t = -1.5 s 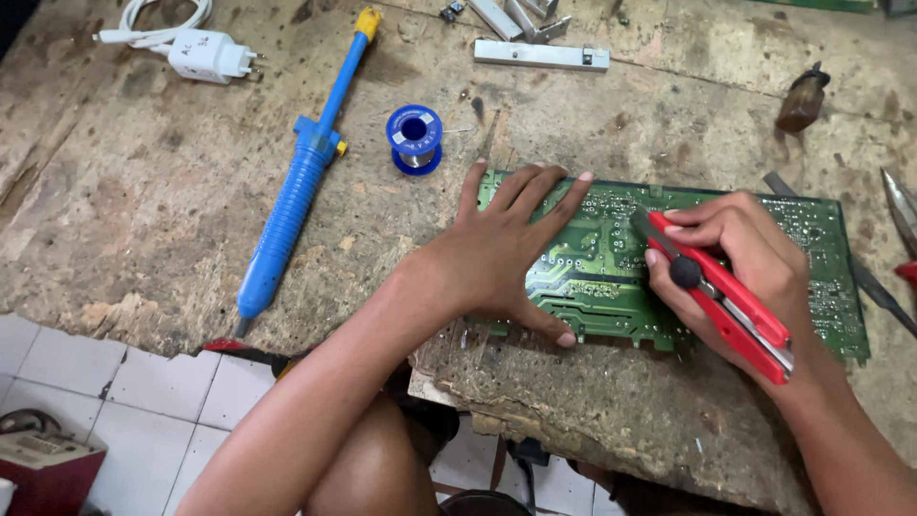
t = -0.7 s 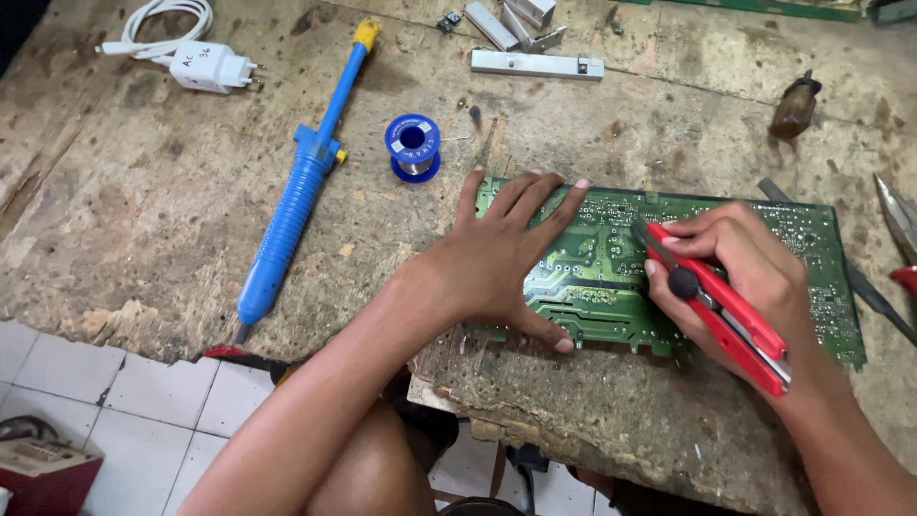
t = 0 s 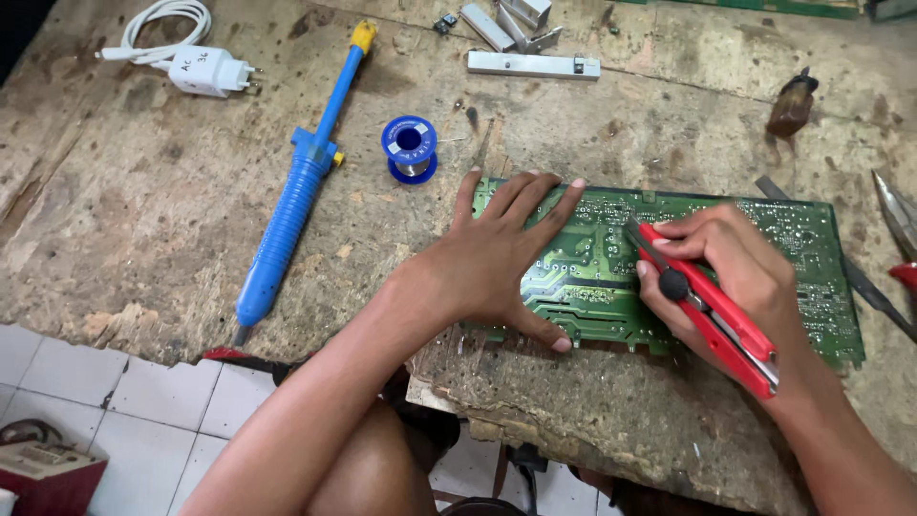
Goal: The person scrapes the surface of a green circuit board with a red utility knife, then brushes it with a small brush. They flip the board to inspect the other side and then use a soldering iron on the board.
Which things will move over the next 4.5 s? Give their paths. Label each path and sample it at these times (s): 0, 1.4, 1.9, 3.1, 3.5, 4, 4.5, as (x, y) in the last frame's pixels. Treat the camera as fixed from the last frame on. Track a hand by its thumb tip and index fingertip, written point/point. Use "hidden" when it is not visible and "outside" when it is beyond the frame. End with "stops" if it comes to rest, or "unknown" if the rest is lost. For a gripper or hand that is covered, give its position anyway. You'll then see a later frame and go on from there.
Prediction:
green circuit board: (659, 272) (658, 274) (674, 272) (668, 265) (674, 305) (661, 293) (687, 308)
red utility knife: (704, 310) (706, 305) (896, 271) outside outside outside outside
left hand: (565, 356)/(580, 181) (566, 356)/(583, 185) (558, 356)/(619, 188) (552, 349)/(625, 183) (578, 387)/(663, 198) (630, 391)/(737, 214) (626, 387)/(773, 244)
right hand: (643, 264)/(675, 258) (640, 261)/(668, 252) (811, 209)/(868, 194) (866, 316)/(912, 318) (830, 329)/(877, 299) (824, 299)/(836, 257) outside

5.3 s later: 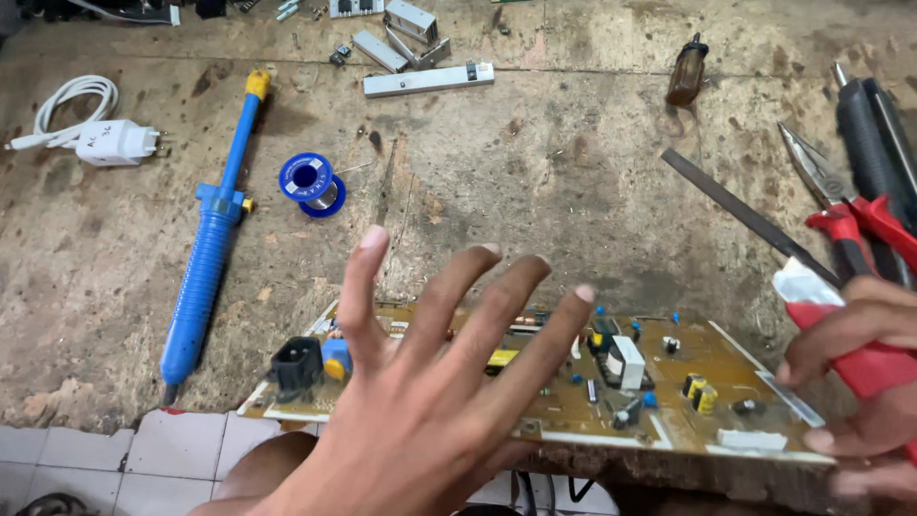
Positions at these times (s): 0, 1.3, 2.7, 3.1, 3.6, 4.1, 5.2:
green circuit board: (537, 384) (556, 274) (538, 253) (536, 245) (539, 246) (519, 222) (517, 225)
red utility knife: (853, 351) (878, 195) (874, 229) (825, 220) (770, 272) (747, 296) (674, 325)
left hand: (530, 425)/(575, 291) (578, 321)/(487, 170) (567, 336)/(573, 216) (550, 349)/(599, 186) (547, 352)/(586, 164) (558, 318)/(548, 139) (552, 322)/(550, 143)
right hand: (823, 478)/(813, 451) (842, 259)/(834, 246) (873, 222)/(788, 200) (749, 237)/(774, 208) (688, 272)/(710, 239) (660, 278)/(675, 247) (599, 295)/(618, 266)

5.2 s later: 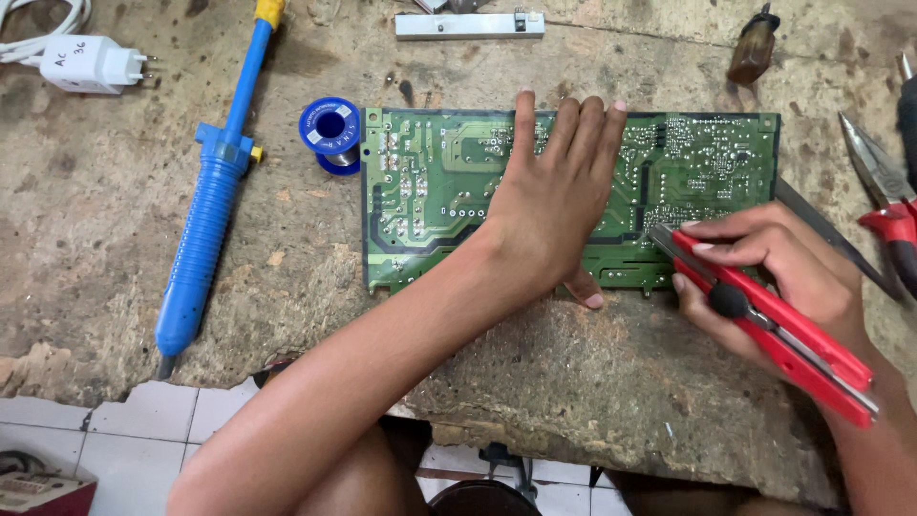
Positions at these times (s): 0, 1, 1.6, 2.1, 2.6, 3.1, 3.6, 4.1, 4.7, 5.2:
red utility knife: (764, 324) (751, 332) (757, 327) (757, 329) (767, 326) (769, 332) (785, 324) (780, 322) (791, 325) (798, 322)
right hand: (673, 284)/(700, 254) (673, 279)/(701, 267) (679, 280)/(705, 261) (676, 277)/(707, 266) (690, 280)/(719, 264) (685, 287)/(709, 268) (700, 282)/(725, 255) (697, 279)/(727, 260) (705, 282)/(734, 263) (714, 281)/(741, 260)

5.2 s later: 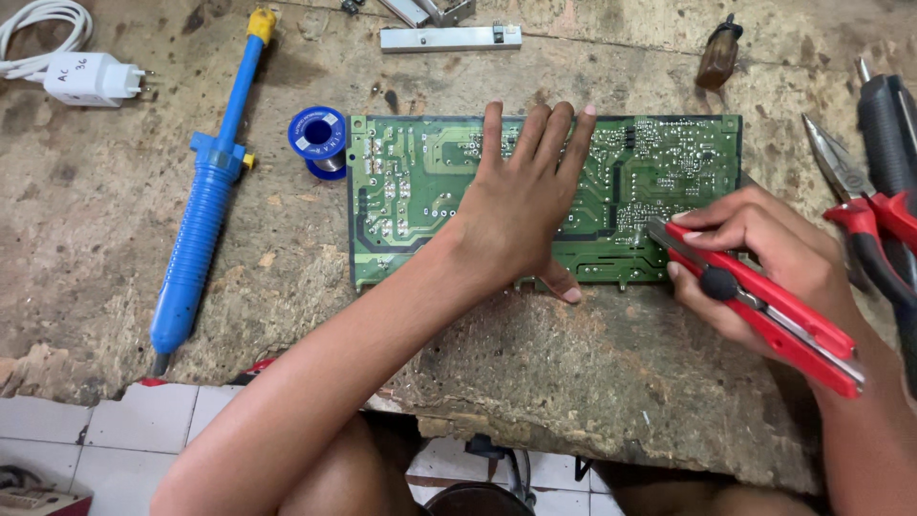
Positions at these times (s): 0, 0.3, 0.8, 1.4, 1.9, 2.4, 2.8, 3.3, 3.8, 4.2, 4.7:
green circuit board: (545, 202) (546, 202) (544, 201) (544, 202) (541, 202) (549, 204) (568, 216) (551, 226) (537, 213) (548, 211) (562, 210)
red utility knife: (755, 305) (758, 306) (762, 303) (767, 300) (809, 259) (776, 271) stops
small blue-handled brush: hidden hidden hidden hidden outside outside outside (806, 194) (716, 77) (790, 107) (833, 130)
left hand: (576, 301)/(590, 113) (577, 301)/(591, 109) (577, 301)/(590, 111) (575, 302)/(590, 111) (572, 303)/(589, 113) (584, 310)/(617, 137) (566, 223)/(553, 102) (415, 171)/(390, 102) (435, 146)/(396, 136) (457, 142)/(408, 133) (482, 150)/(433, 139)
right hand: (677, 269)/(700, 248) (673, 270)/(699, 248) (680, 267)/(707, 245) (685, 262)/(714, 242) (773, 211)/(797, 190) outside outside (881, 172)/(854, 132) (684, 81)/(703, 76) (770, 89)/(788, 96) (808, 113)/(824, 116)

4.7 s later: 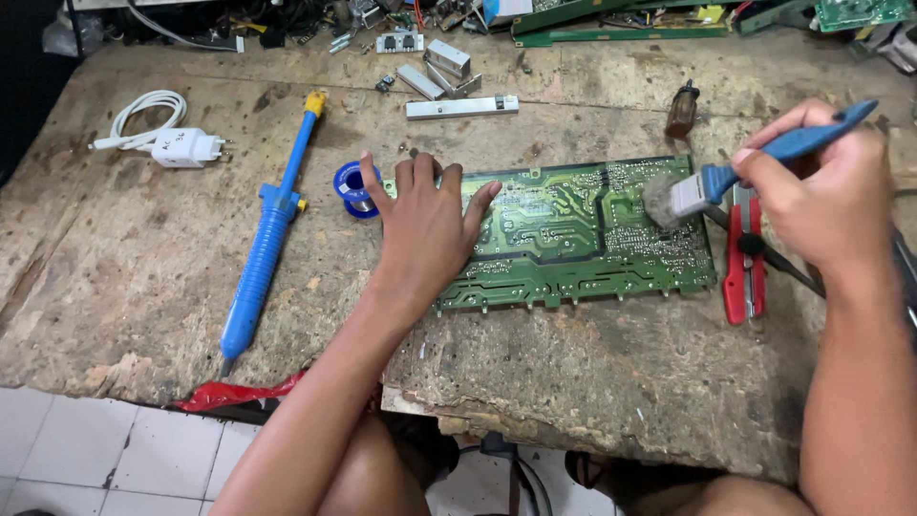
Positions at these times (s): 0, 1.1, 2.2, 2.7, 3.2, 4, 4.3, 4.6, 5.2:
small blue-handled brush: (752, 163) (666, 206) (670, 183) (658, 180) (692, 167) (705, 149) (674, 160) (663, 167) (662, 176)
left hand: (493, 188)/(454, 182) (490, 186)/(456, 182) (470, 173)/(450, 191) (469, 178)/(445, 188) (470, 179)/(446, 188) (472, 180)/(446, 189) stops
right hand: (741, 153)/(752, 154) (672, 190)/(680, 190) (669, 168)/(683, 153) (654, 172)/(663, 168) (677, 157)/(691, 150) (691, 143)/(702, 137) (659, 158)/(667, 153) (659, 162)/(662, 164) (650, 169)/(657, 173)

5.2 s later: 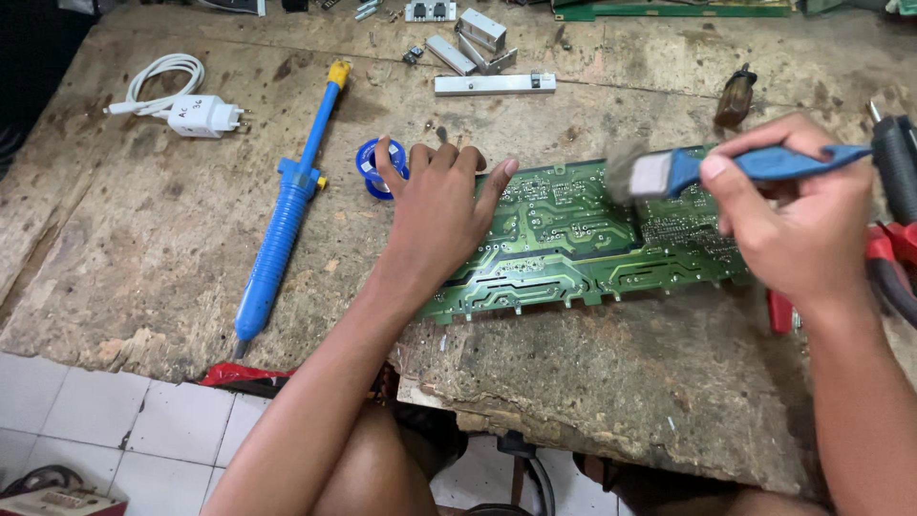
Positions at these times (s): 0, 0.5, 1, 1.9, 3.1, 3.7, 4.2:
small blue-handled brush: (731, 168) (759, 163) (800, 146) (790, 147) (811, 142) (816, 143) (803, 145)
right hand: (711, 159)/(719, 164) (756, 144)/(763, 150) (775, 135)/(785, 138) (780, 130)/(792, 136) (790, 131)/(801, 136) (791, 136)/(804, 137) (780, 144)/(790, 137)

